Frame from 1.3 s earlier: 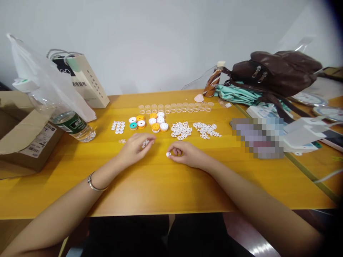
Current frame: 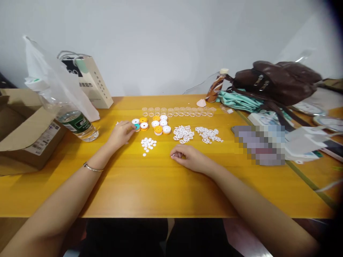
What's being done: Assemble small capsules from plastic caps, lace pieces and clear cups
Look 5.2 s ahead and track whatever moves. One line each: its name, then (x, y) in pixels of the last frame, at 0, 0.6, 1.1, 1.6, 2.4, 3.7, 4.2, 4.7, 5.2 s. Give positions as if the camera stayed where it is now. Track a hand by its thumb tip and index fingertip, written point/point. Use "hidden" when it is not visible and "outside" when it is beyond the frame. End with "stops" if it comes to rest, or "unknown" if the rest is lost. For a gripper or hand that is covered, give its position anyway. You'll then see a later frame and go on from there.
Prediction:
teal plastic disc: (137, 127) (156, 137) (170, 153) (166, 150) (167, 155) stops
small white axle pin: (172, 156) (172, 157) (168, 158) (165, 159) hidden (167, 156) stops
left hand: (136, 129)/(137, 129) (150, 142)/(154, 142) (161, 157)/(166, 158) (155, 155)/(162, 156) (160, 155)/(164, 158) (153, 148)/(160, 149) (124, 140)/(124, 140) (129, 142)/(129, 144) (156, 147)/(158, 147)
right hand: (174, 157)/(172, 158) (172, 158)/(172, 158) (172, 159)/(173, 157) (166, 161)/(168, 159) (169, 159)/(170, 156) (168, 162)/(168, 151) (169, 160)/(168, 155) stops

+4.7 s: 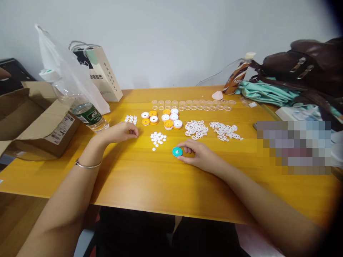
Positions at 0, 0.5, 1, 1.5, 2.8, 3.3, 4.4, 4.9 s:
tiny clear gear: hidden (168, 142) hidden hidden (176, 153) stops
left hand: (137, 136)/(137, 138) (166, 142)/(167, 142) (175, 150)/(177, 150) (172, 151)/(178, 151) (169, 158)/(176, 154) (168, 158)/(176, 155) (170, 162)/(176, 155) (157, 140)/(159, 140)
right hand: (180, 156)/(178, 151) (178, 155)/(176, 150) (178, 154)/(176, 149) (179, 153)/(176, 147) (180, 159)/(178, 154) stops

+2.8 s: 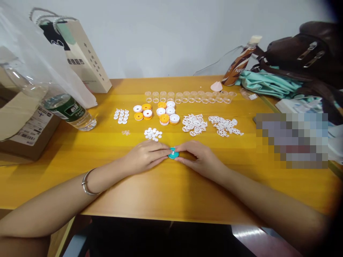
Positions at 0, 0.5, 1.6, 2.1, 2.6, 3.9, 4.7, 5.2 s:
left hand: (164, 158)/(173, 153) (164, 158)/(173, 154) (166, 162)/(172, 154) (151, 138)/(153, 137) (150, 139)/(152, 137) (163, 161)/(170, 158) (163, 164)/(171, 161) (150, 151)/(150, 146)

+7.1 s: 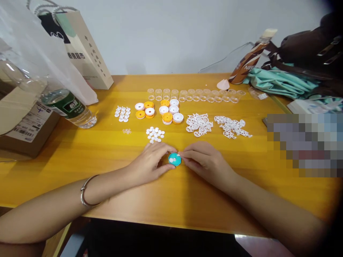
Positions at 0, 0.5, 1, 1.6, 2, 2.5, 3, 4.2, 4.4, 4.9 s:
teal plastic disc: (175, 160) (174, 160) (174, 160) (174, 161) (175, 161) (176, 160) (179, 152) (186, 149) stops
small white axle pin: (175, 159) hidden hidden hidden (175, 161) (176, 160) (179, 153) (186, 149) stops
white round cap: (178, 117) (178, 117) (178, 117) (178, 117) (178, 117) (178, 117) (178, 117) (175, 142) stops
small white gear: (172, 161) (171, 160) (171, 160) (171, 161) (171, 161) (173, 161) (175, 153) (182, 148) stops
small white gear: (178, 155) (177, 159) (177, 160) (177, 161) (178, 161) (180, 160) (183, 152) (190, 150) stops
left hand: (175, 167)/(177, 155) (174, 166)/(177, 153) (174, 166)/(176, 152) (173, 167)/(176, 156) (174, 168)/(176, 158) (175, 168)/(177, 157) (177, 157)/(176, 139) (172, 148)/(177, 135) stops
right hand: (184, 158)/(181, 159) (187, 165)/(179, 163) (184, 166)/(177, 163) (185, 164)/(179, 163) (178, 172)/(177, 152) (178, 168)/(178, 151) (180, 160)/(180, 148) (185, 157)/(189, 145) stops

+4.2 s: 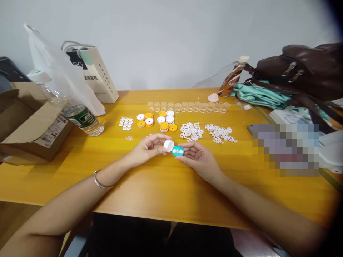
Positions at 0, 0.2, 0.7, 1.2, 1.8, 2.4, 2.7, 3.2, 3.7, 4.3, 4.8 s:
white round cap: (169, 146) (168, 148) (168, 148) (170, 150) (172, 155) (172, 157) (172, 158) (172, 157) (172, 157) (171, 158) (169, 160)
left hand: (166, 150)/(171, 140) (167, 151)/(172, 142) (167, 151)/(172, 141) (168, 155)/(174, 144) (172, 162)/(176, 150) (172, 164)/(176, 152) (172, 164)/(178, 152) (173, 164)/(175, 153) (174, 163)/(177, 151) (168, 158)/(171, 158) (168, 159)/(170, 160)
right hand: (177, 158)/(180, 149) (177, 159)/(180, 150) (177, 159)/(181, 151) (175, 161)/(179, 153) (174, 163)/(178, 152) (175, 164)/(179, 157) (175, 164)/(178, 159) (175, 164)/(177, 158) (177, 156)/(178, 150) (173, 160)/(175, 154) (217, 141)/(226, 140)

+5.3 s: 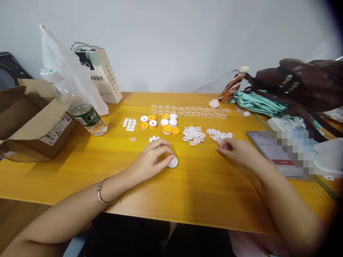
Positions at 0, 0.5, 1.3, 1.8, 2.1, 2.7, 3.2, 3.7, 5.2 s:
white lace piece: hidden (221, 143) (174, 149) (168, 146) (167, 145) (168, 145) (172, 149) (172, 150) (174, 153)
white lace piece: hidden hidden hidden hidden hidden (180, 136) (184, 142) (187, 143) (178, 152)
left hand: (173, 157)/(174, 156) (170, 155)/(172, 154) (174, 152)/(175, 152) (169, 147)/(166, 144) (167, 145)/(168, 141) (167, 145)/(168, 139) (171, 150)/(172, 148) (170, 151)/(172, 146) (173, 156)/(171, 151)
right hand: (219, 149)/(223, 151) (219, 146)/(221, 143) (181, 158)/(176, 159) (187, 146)/(185, 142) (188, 137)/(189, 133) (185, 141)/(184, 136) (186, 144)/(183, 146) (186, 143)/(190, 143) (175, 156)/(177, 150)

